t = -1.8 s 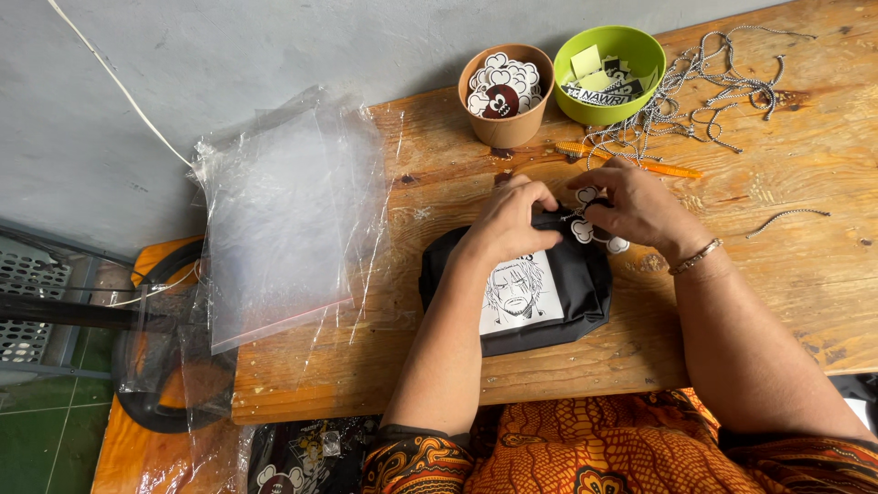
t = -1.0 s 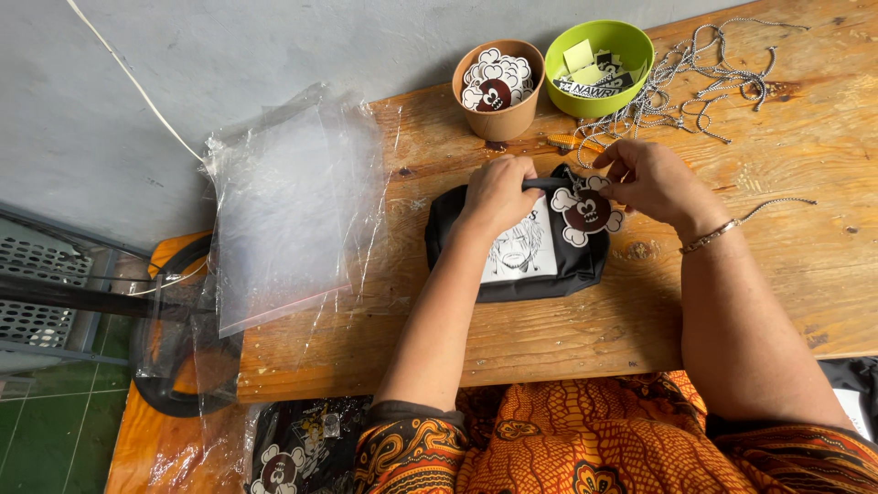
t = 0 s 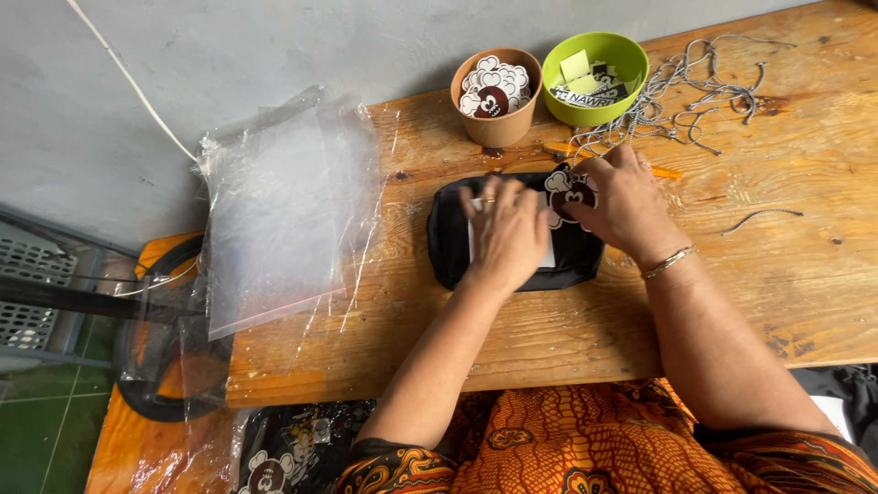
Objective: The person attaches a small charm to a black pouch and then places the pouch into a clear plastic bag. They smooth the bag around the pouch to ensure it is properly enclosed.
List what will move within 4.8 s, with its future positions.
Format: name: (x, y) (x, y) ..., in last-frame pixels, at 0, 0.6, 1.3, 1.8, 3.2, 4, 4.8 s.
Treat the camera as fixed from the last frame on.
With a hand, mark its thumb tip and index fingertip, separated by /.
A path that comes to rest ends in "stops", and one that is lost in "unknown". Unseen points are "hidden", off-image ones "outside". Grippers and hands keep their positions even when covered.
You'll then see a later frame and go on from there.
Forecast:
left hand: (545, 212)/(536, 204) (494, 199)/(490, 181) (482, 187)/(467, 199) (483, 189)/(470, 191) (528, 237)/(503, 194) stops
right hand: (572, 205)/(576, 171) (531, 230)/(523, 199) (521, 234)/(523, 201) (522, 234)/(523, 201) (563, 104)/(586, 98) (576, 90)/(589, 86) (593, 39)/(601, 45)

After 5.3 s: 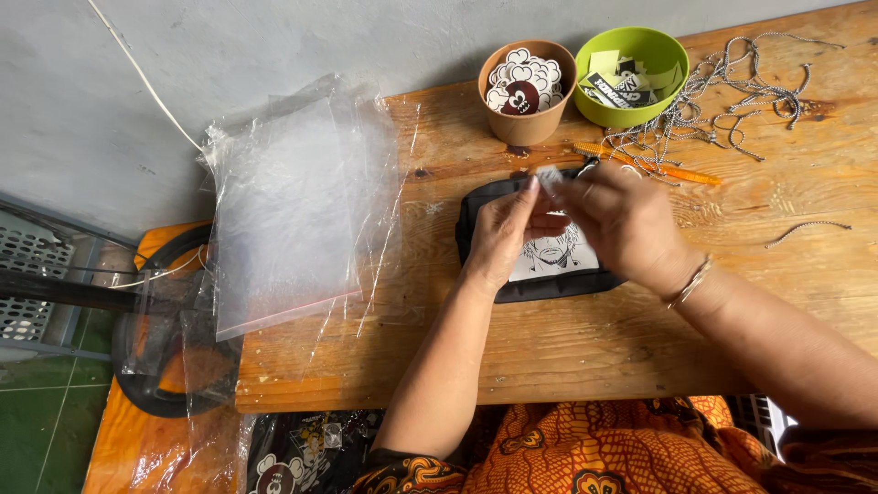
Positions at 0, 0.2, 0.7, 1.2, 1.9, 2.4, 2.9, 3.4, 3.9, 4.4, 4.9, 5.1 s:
white NAWRI sticker: (550, 182) (546, 196) (555, 215) (556, 226) (549, 267) stops
left hand: (535, 180)/(562, 192) (543, 198)/(554, 200) (549, 212)/(557, 211) (532, 234)/(548, 222) (523, 266)/(534, 263) (543, 281)/(531, 258) (533, 263)/(532, 253) (527, 272)/(528, 260) (525, 269)/(526, 259) stops
right hand: (566, 201)/(556, 192) (564, 217)/(553, 203) (574, 201)/(569, 203) (580, 218)/(578, 213) (574, 261)/(571, 257) (574, 208)/(598, 141) (759, 268)/(802, 222) (561, 275)/(543, 262) (554, 264)/(539, 258) (557, 261)/(553, 252) stops

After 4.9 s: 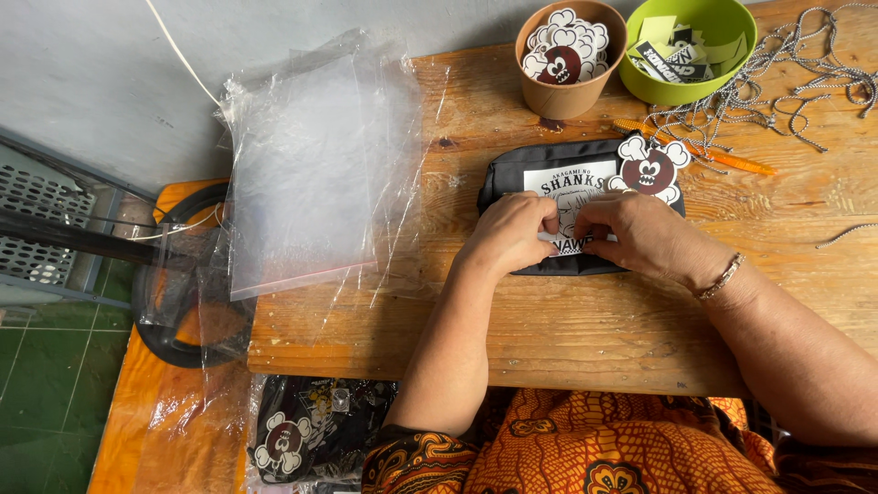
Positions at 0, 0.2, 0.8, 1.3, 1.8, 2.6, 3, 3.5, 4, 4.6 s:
black pouch with white printed patch: (580, 206) (580, 206) (580, 206) (580, 206) (578, 214) (580, 221) (582, 218) (585, 218) (584, 219) (590, 224)
skull and crossbones charm tag: (648, 170) (648, 170) (648, 170) (661, 162) (675, 153) (671, 192) (671, 188) (667, 249) stops
left hand: (552, 250)/(554, 234) (552, 252)/(553, 235) (550, 250)/(550, 240) (606, 217)/(563, 166) (621, 234)/(569, 180) (610, 242)/(579, 183) (610, 242)/(582, 182) (616, 247)/(584, 185) (617, 246)/(577, 180) (604, 206)/(594, 191)
right hand: (582, 247)/(580, 239) (585, 249)/(584, 239) (591, 279)/(592, 270) (602, 165)/(605, 166) (579, 164)/(578, 154) (646, 192)/(630, 144) (637, 171)/(639, 144) (603, 137)/(604, 134) (561, 162)/(561, 155) (588, 165)/(593, 159)

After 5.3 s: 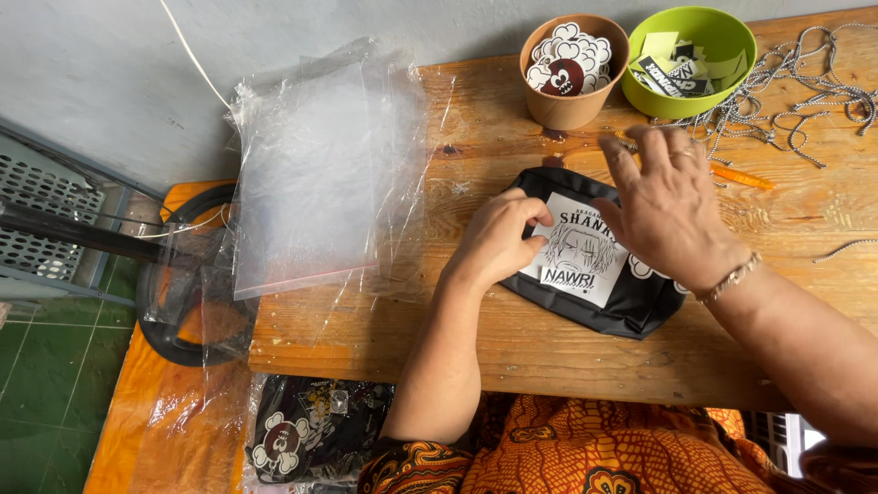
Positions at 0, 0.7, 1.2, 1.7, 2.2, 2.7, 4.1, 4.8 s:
black pouch with white printed patch: (593, 252) (590, 255) (587, 255) (586, 256) (585, 257) (586, 254) (613, 234) (616, 235)
white NAWRI sticker: (568, 279) (552, 278) (547, 281) (545, 284) (538, 287) (559, 255) stops
clear plastic bag: hidden hidden hidden hidden hidden hidden (360, 189) (469, 181)
left hand: (546, 244)/(548, 225) (549, 269)/(540, 239) (542, 272)/(537, 238) (538, 274)/(535, 238) (538, 274)/(535, 238) (542, 265)/(537, 230) (408, 233)/(413, 232) (463, 182)/(464, 207)
right hand: (595, 206)/(605, 133) (566, 284)/(584, 278) (561, 286)/(584, 281) (560, 289)/(585, 282) (565, 290)/(585, 286) (600, 204)/(603, 202) (588, 253)/(585, 217) (583, 215)/(588, 177)

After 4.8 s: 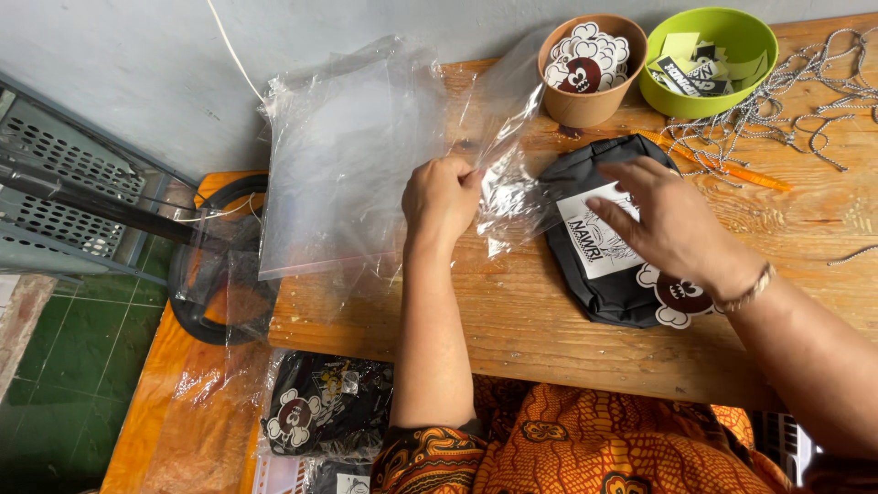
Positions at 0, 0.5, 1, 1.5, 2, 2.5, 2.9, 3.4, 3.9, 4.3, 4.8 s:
black pouch with white printed patch: (624, 231) (624, 231) (624, 231) (624, 231) (624, 231) (620, 229) (617, 230) (602, 227) (604, 226) (636, 236) (749, 207)
clear plastic bag: (483, 172) (497, 203) (464, 214) (471, 222) (462, 220) (454, 218) (453, 222) (458, 219) (465, 223) (475, 227) (499, 225)
left hand: (477, 173)/(477, 197) (499, 205)/(499, 203) (557, 183)/(537, 194) (528, 209)/(536, 192) (518, 206)/(528, 183) (511, 205)/(524, 191) (509, 205)/(524, 189) (526, 216)/(536, 207) (525, 222)/(538, 206) (535, 208)/(540, 183) (577, 225)/(579, 216)
right hand: (591, 206)/(598, 170) (554, 206)/(549, 191) (535, 265)/(531, 235) (555, 221)/(544, 181) (578, 230)/(574, 225) (629, 207)/(696, 191) (632, 215)/(679, 213) (622, 189)/(620, 167) (617, 185)/(618, 168) (656, 195)/(667, 155) (790, 156)/(814, 112)

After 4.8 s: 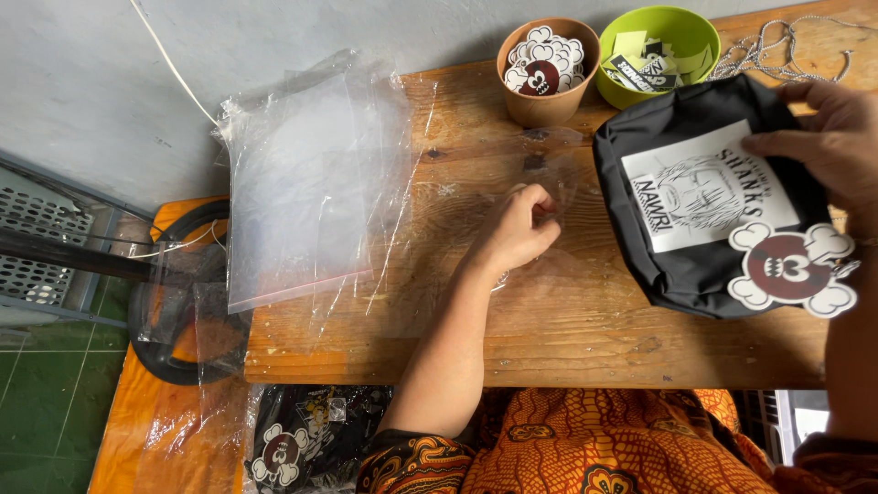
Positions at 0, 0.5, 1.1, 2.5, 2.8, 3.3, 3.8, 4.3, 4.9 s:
black pouch with white printed patch: (711, 195) (669, 247) (652, 217) (554, 234) (541, 240) (525, 231) (503, 234) (491, 229) (489, 231)
clear plastic bag: (473, 233) (477, 243) (475, 243) (482, 242) (481, 244) (494, 240) (486, 241) (478, 239) (478, 239)
left hand: (551, 226)/(552, 218) (545, 198)/(547, 199) (568, 241)/(560, 205) (555, 194)/(526, 161) (563, 198)/(535, 167) (601, 208)/(552, 169) (566, 239)/(551, 142) (536, 217)/(531, 126) (546, 214)/(543, 136)
right hand: (742, 143)/(759, 101) (690, 195)/(684, 162) (675, 168)/(679, 132) (594, 211)/(595, 187) (604, 224)/(601, 223) (590, 214)/(587, 212) (589, 232)/(568, 217) (555, 272)/(541, 251) (571, 216)/(584, 170)

